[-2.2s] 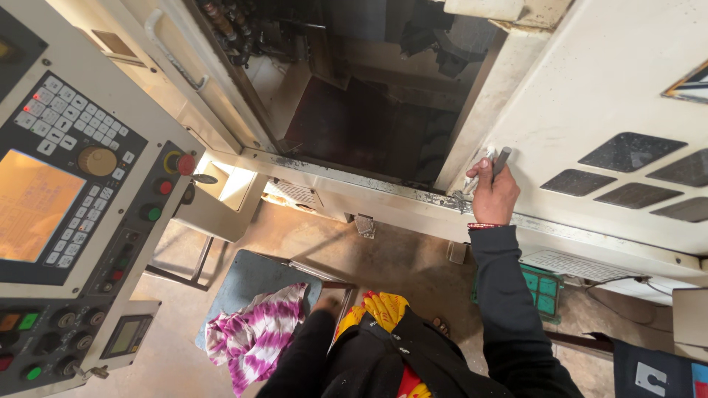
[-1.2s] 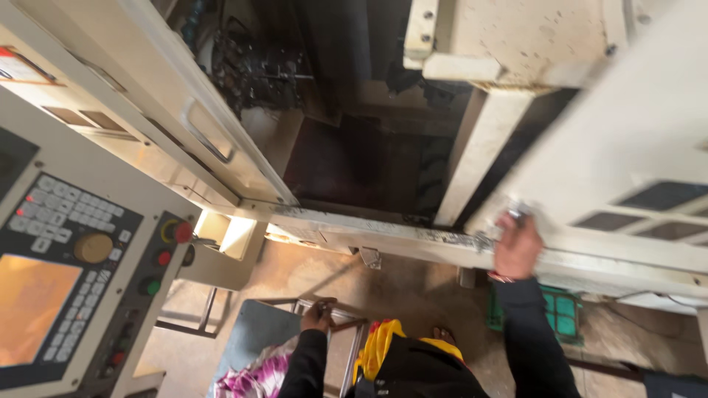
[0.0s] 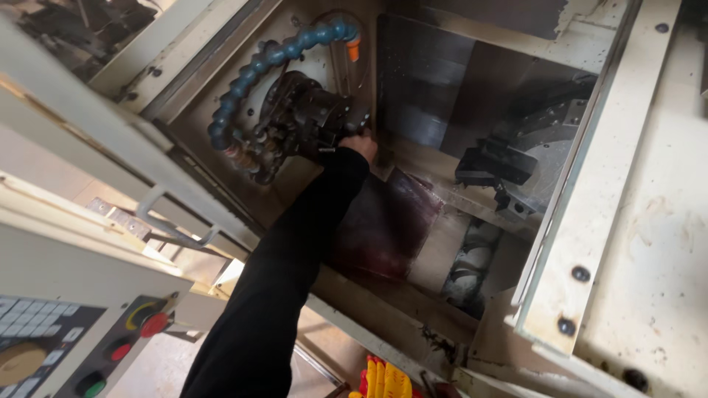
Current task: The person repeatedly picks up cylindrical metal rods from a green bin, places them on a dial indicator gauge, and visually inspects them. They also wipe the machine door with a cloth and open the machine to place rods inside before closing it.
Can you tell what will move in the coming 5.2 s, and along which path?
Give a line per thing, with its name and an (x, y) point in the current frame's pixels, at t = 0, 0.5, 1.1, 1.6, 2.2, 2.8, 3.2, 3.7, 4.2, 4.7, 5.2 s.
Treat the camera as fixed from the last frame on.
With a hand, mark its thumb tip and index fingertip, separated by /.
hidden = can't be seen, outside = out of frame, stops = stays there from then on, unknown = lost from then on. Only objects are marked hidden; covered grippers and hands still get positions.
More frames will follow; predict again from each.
unmachined steel rod: hidden (388, 187) (367, 148) (361, 144) (361, 144) (358, 146) hidden hidden hidden hidden hidden
shiny machined steel rod: (365, 130) (352, 272) (334, 275) (333, 275) (336, 276) (330, 276) (337, 284) outside outside outside (431, 377)
shiny machined steel rod: hidden hidden hidden hidden hidden hidden hidden outside outside outside (437, 379)
left hand: (372, 147)/(370, 141) (348, 273)/(359, 260) (332, 282)/(338, 267) (334, 281)/(339, 265) (337, 282)/(342, 266) (336, 280)/(340, 262) (353, 277)/(354, 268) outside outside outside (427, 372)/(425, 355)
right hand: (452, 351)/(454, 340) (439, 177)/(410, 163) (371, 136)/(407, 136) (347, 150)/(390, 132) (347, 149)/(387, 126) (344, 155)/(387, 125) (359, 309)/(365, 280) outside outside outside outside

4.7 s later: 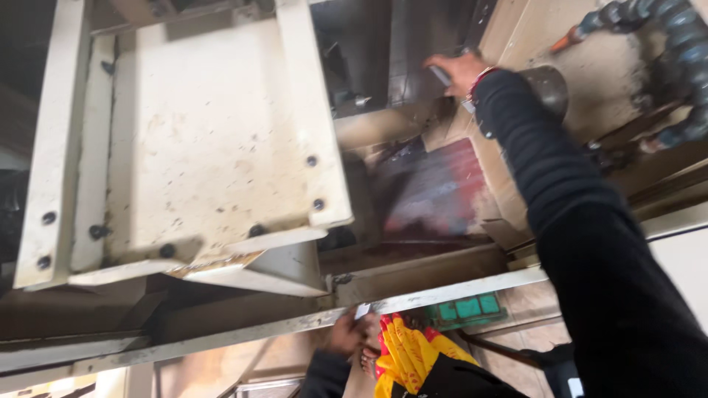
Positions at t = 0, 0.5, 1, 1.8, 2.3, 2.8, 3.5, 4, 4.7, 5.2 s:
unmachined steel rod: (445, 80) (454, 91) hidden hidden (470, 116) stops
shiny machined steel rod: (361, 313) (286, 325) (287, 325) (288, 326) (298, 350) (333, 351) (328, 347) outside outside outside
shiny machined steel rod: (364, 310) (286, 323) (287, 324) (287, 325) (304, 356) (336, 345) (328, 345) outside outside outside
left hand: (367, 310)/(371, 303) (291, 323)/(286, 312) (291, 324)/(286, 313) (294, 324)/(287, 314) (303, 337)/(306, 327) (346, 331)/(345, 320) (334, 334)/(338, 333) outside outside outside
right hand: (440, 89)/(417, 57) (455, 97)/(434, 77) (478, 120)/(449, 114) (476, 125)/(457, 110) (364, 106)/(368, 98) (372, 77)/(364, 78) (388, 117)/(389, 115) (360, 199)/(363, 198) (433, 220)/(436, 223) (543, 244)/(536, 248)

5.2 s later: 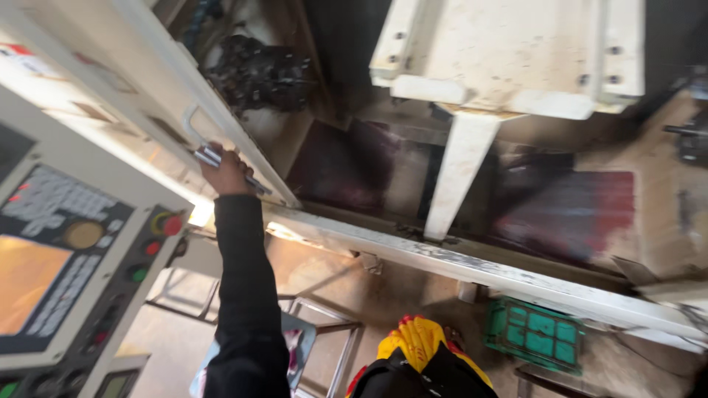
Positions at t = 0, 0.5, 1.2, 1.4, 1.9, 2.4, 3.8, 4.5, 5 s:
cream sliding machine door: hidden outside (635, 190) (679, 176) stops
cream sliding machine door: (155, 88) (244, 87) (309, 120) (335, 152) (335, 152) (335, 152) hidden hidden hidden
shiny machined steel rod: (221, 167) (333, 197) (401, 235) (428, 270) (556, 357) hidden (531, 354) (501, 369) (527, 386)
shiny machined steel rod: (226, 163) (338, 193) (407, 232) (435, 268) (566, 362) outside outside outside outside
left hand: (231, 149)/(218, 146) (349, 199)/(346, 186) (414, 217)/(411, 206) (419, 238)/(428, 235) (548, 349)/(571, 336) (567, 374)/(577, 370) (552, 352)/(557, 364) (522, 367)/(524, 378) (547, 383)/(551, 394)
right hand: outside/(697, 283) (590, 261)/(582, 261) (457, 237)/(461, 231) (461, 271)/(449, 262) (572, 395)/(571, 387) outside outside outside outside

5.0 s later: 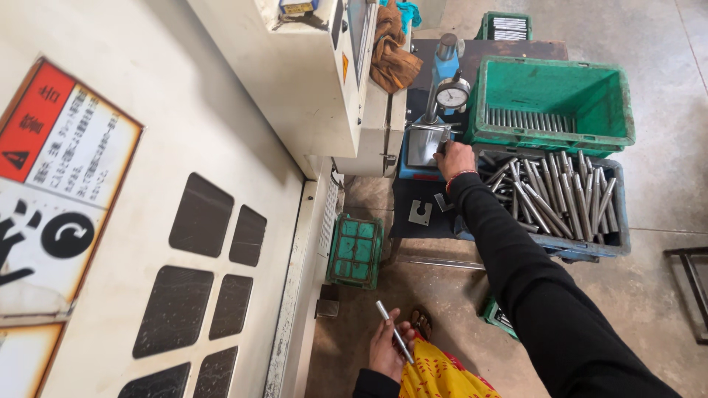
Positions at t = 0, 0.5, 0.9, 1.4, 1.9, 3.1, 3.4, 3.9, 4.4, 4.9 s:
shiny machined steel rod: (395, 332) (403, 326) (401, 321) (401, 319) (393, 320) (385, 332) stops
shiny machined steel rod: (442, 144) (442, 135) (441, 132) (442, 133) (439, 185) (444, 148) (443, 147) (443, 141) (444, 134) (443, 131)
left hand: (387, 313)/(397, 304) (398, 307)/(406, 301) (395, 302)/(404, 294) (396, 299)/(405, 293) (389, 302)/(398, 293) (378, 311)/(389, 304) stops
right hand: (430, 152)/(442, 146) (430, 144)/(442, 139) (428, 140)/(440, 135) (428, 143)/(439, 139) (433, 185)/(439, 179) (430, 159)/(442, 154) (430, 156)/(442, 152) (430, 148)/(441, 143) (430, 143)/(439, 138) (429, 140)/(439, 135)

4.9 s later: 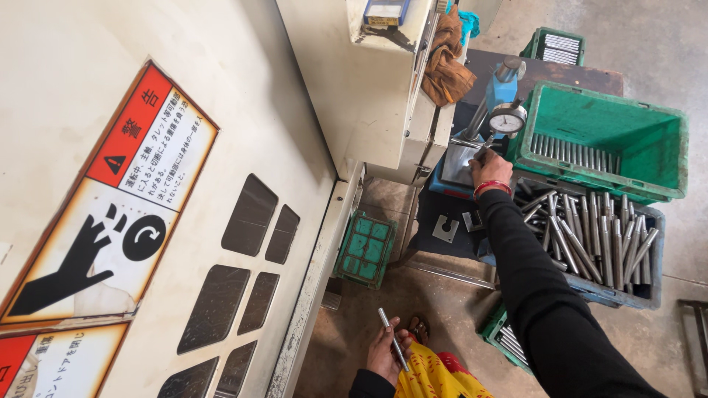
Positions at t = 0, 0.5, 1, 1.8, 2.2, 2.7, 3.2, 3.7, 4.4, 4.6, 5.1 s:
shiny machined steel rod: (393, 339) (393, 334) (381, 286) (497, 208) (484, 167) (481, 170) (480, 170) (482, 161) (483, 151) (483, 150) (479, 164)
shiny machined steel rod: (483, 150) (482, 156) (394, 288) (324, 315) (303, 316) (307, 312) stops
left hand: (390, 319)/(399, 312) (389, 314)/(399, 306) (385, 277)/(394, 273) (334, 312)/(338, 302) (310, 312)/(311, 299) stops
right hand: (468, 157)/(478, 154) (464, 165)/(475, 162) (395, 286)/(395, 280) (489, 198)/(482, 198) (469, 167)/(474, 162) (466, 176)/(475, 168) (466, 177)/(474, 170) (468, 170)/(476, 163) (469, 160)/(478, 153) (469, 160)/(477, 152) (463, 166)/(472, 169)

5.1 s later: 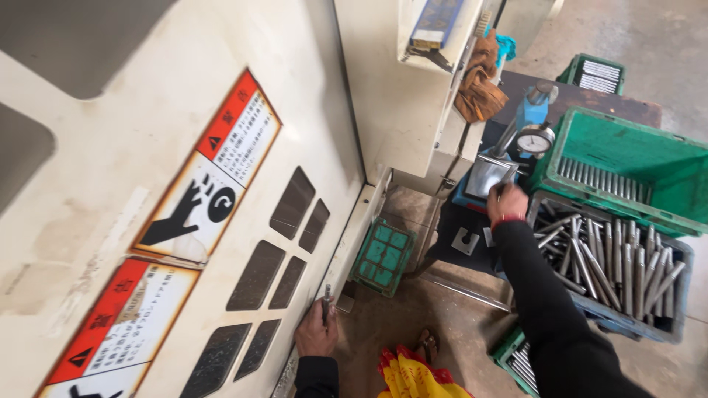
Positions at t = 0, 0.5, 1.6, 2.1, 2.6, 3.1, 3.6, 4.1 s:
shiny machined steel rod: (504, 181) (476, 227) (508, 186) (508, 183) (510, 171) (511, 167) (508, 169) (523, 256)
shiny machined steel rod: (326, 304) (326, 303) (324, 305) (324, 306) (324, 307) (325, 307) (326, 304) (328, 341)
left hand: (331, 306)/(328, 296) (331, 305)/(328, 296) (331, 306)/(328, 297) (331, 306)/(328, 298) (331, 307)/(328, 298) (331, 307)/(326, 298) (331, 305)/(329, 295) (330, 326)/(336, 315)
right hand: (488, 182)/(497, 185) (475, 223)/(482, 215) (494, 190)/(502, 186) (495, 190)/(504, 186) (498, 178)/(505, 173) (498, 174)/(505, 170) (490, 173)/(514, 160) (503, 244)/(497, 245)

